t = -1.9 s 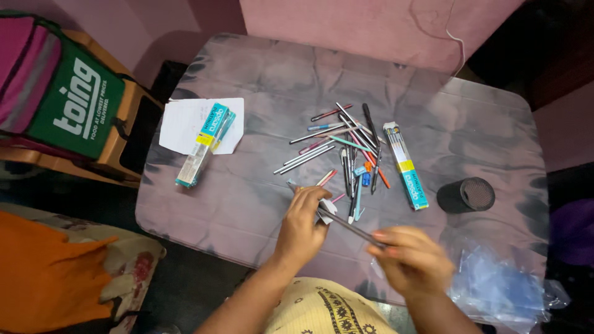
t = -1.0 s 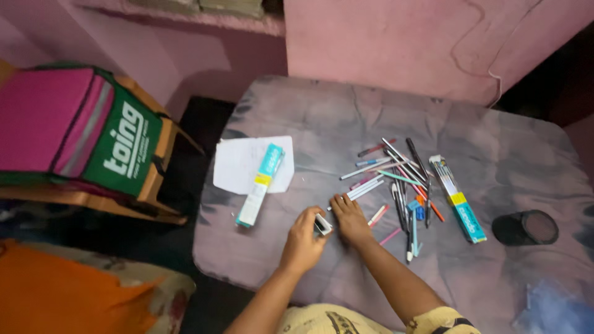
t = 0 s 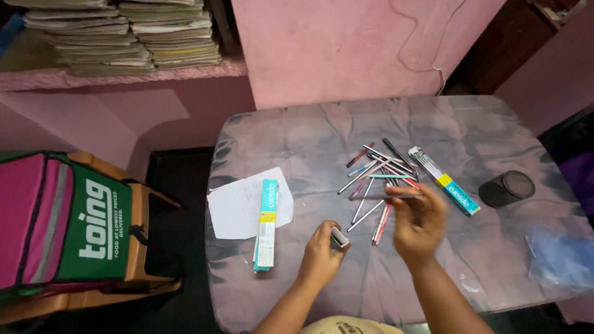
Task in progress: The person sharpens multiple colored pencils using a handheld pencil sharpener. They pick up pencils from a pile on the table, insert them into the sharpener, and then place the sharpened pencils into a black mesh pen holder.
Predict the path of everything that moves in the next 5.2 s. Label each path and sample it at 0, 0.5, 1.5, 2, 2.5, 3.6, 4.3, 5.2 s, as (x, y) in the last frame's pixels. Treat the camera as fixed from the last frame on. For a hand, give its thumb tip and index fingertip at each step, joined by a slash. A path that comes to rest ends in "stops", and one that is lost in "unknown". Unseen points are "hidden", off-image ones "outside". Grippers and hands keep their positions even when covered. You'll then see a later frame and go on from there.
teal Apsara pencil box: (338, 238) (336, 239) (360, 226) (369, 226) (378, 226) (381, 239) (380, 243) (373, 236)
black and silver striped pencil: (385, 197) (347, 234) hidden hidden hidden hidden hidden hidden
black and silver striped pencil: (387, 159) (387, 159) (387, 159) (387, 159) (387, 171) (428, 227) hidden hidden
left hand: (348, 244)/(336, 229) (344, 246)/(336, 229) (369, 232)/(359, 216) (380, 229)/(366, 216) (385, 228)/(372, 216) (389, 243)/(382, 226) (382, 243)/(375, 218) (381, 238)/(371, 225)
right hand: (398, 202)/(416, 189) (346, 239)/(355, 227) (386, 226)/(384, 212) (396, 167)/(392, 158) (396, 178)/(396, 174) (451, 232)/(452, 224) (391, 256)/(380, 228) (367, 214)/(361, 212)

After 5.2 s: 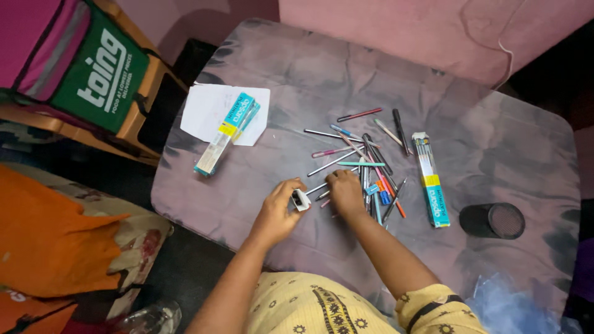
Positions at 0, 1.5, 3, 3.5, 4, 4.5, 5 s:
teal Apsara pencil box: (299, 199) (279, 190) (276, 183) (272, 180) (254, 155) (278, 180) (288, 186)
black and silver striped pencil: (323, 186) (344, 174) (252, 176) hidden hidden hidden hidden
left hand: (306, 205)/(301, 188) (274, 191)/(273, 172) (266, 190)/(269, 167) (263, 183)/(266, 163) (254, 166)/(234, 148) (274, 184)/(263, 156) (284, 194)/(273, 158)
right hand: (332, 184)/(329, 180) (347, 176)/(395, 160) (254, 186)/(257, 180) (240, 188)/(257, 174) (299, 192)/(303, 176) (312, 200)/(312, 183) (287, 202)/(289, 183)

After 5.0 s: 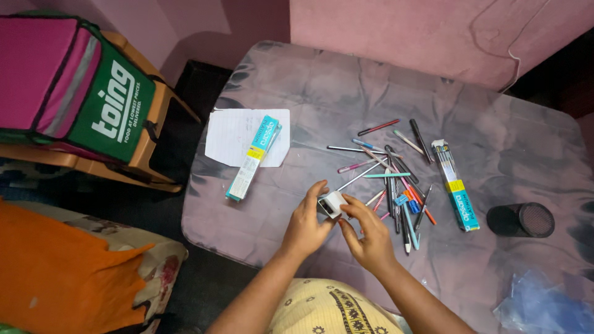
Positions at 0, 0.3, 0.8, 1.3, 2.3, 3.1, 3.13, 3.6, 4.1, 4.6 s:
teal Apsara pencil box: (330, 205) (331, 206) (329, 204) (323, 212) (269, 151) (263, 153) stops
teal Apsara pencil box: (455, 186) (455, 186) (455, 186) (455, 186) (455, 186) (455, 186) (455, 186) (471, 186) (419, 195) (450, 239)
left hand: (335, 215)/(323, 181) (338, 217)/(330, 190) (332, 218)/(332, 190) (326, 226)/(317, 206) (259, 179)/(254, 152) (313, 206)/(309, 176) (319, 209)/(316, 179) (375, 231)/(375, 203) (439, 228)/(422, 193) (471, 235)/(462, 206)
right hand: (341, 224)/(344, 205) (342, 220)/(347, 203) (334, 216)/(335, 206) (337, 217)/(338, 209) (325, 243)/(333, 208) (368, 226)/(371, 211) (377, 226)/(381, 212) (472, 225)/(491, 211) (444, 240)/(443, 216) (441, 260)/(442, 231)

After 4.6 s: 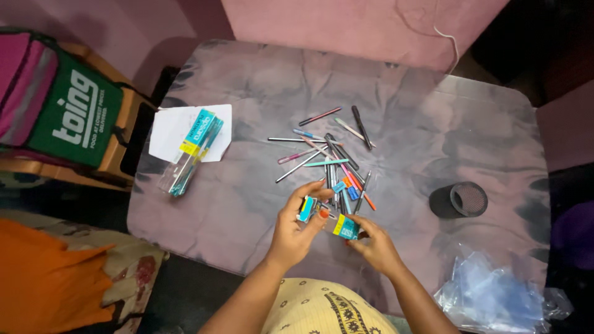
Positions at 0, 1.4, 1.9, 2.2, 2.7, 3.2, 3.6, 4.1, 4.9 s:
teal Apsara pencil box: (332, 220) (211, 203) (207, 197) (217, 186) (236, 188) (238, 186) (225, 182) (223, 178) (227, 165)
black and silver striped pencil: (300, 165) (300, 165) (300, 165) (300, 165) (300, 165) (300, 165) (295, 163) (292, 155) (284, 133)
black and silver striped pencil: (294, 140) (294, 140) (294, 140) (294, 140) (294, 140) (294, 140) (294, 140) (285, 138) (286, 129)
left hand: (323, 212)/(320, 184) (150, 178)/(189, 171) (173, 164)/(188, 152) (186, 156)/(202, 154) (224, 194)/(231, 181) (228, 187)/(228, 177) (218, 185)/(219, 175) (230, 187)/(217, 174) (233, 175)/(224, 154)
right hand: (347, 243)/(348, 215) (229, 221)/(230, 184) (215, 214)/(221, 176) (232, 218)/(242, 192) (239, 199)/(250, 187) (248, 196)/(252, 174) (289, 177)/(281, 166) (277, 144)/(272, 137) (270, 130)/(277, 119)

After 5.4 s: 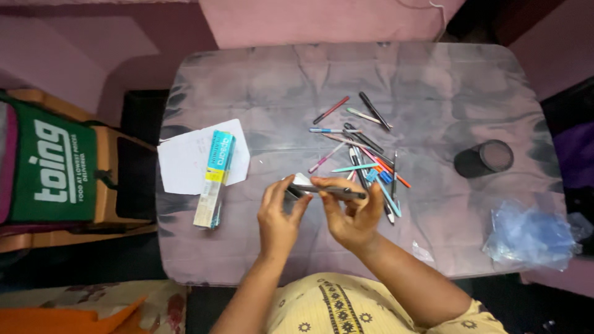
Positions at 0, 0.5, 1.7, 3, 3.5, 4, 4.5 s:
teal Apsara pencil box: (298, 188) (304, 188) (316, 194) (308, 198) stops
small blue sharpener: (385, 177) (385, 177) hidden hidden (377, 181) (330, 188) (309, 198)
left hand: (309, 195)/(292, 177) (312, 198)/(299, 178) (325, 204)/(312, 183) (316, 210)/(302, 189) (316, 203)/(305, 182) (317, 202)/(305, 182) (321, 204)/(308, 183)
right hand: (325, 196)/(376, 184) (325, 198)/(354, 192) (370, 183)/(367, 176) (379, 173)/(377, 167) (381, 184)/(382, 176) (341, 198)/(337, 180) (340, 199)/(319, 180)

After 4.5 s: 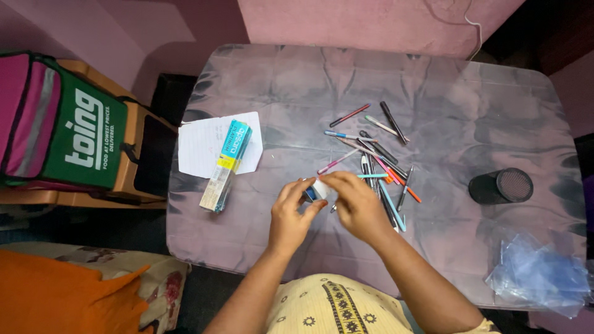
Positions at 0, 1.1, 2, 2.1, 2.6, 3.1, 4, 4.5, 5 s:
teal Apsara pencil box: (314, 192) (289, 189) (294, 195) (292, 197) (289, 200) (300, 196) (295, 202) (307, 204) (311, 207)
small blue sharpener: (311, 194) (286, 193) hidden hidden hidden hidden hidden hidden hidden
small orange sharpener: (388, 180) (385, 180) (315, 191) (296, 197) (279, 203) hidden hidden hidden hidden
left hand: (323, 201)/(312, 180) (302, 202)/(289, 181) (301, 207)/(289, 183) (301, 208)/(290, 184) (294, 210)/(292, 184) (296, 212)/(299, 185) (296, 216)/(293, 183) (300, 215)/(301, 193) (302, 213)/(304, 195)
right hand: (342, 200)/(323, 177) (385, 186)/(391, 178) (327, 201)/(327, 184) (309, 206)/(304, 191) (294, 214)/(292, 201) (293, 222)/(291, 200) (308, 227)/(300, 204) (306, 219)/(313, 194) (308, 220)/(318, 196)

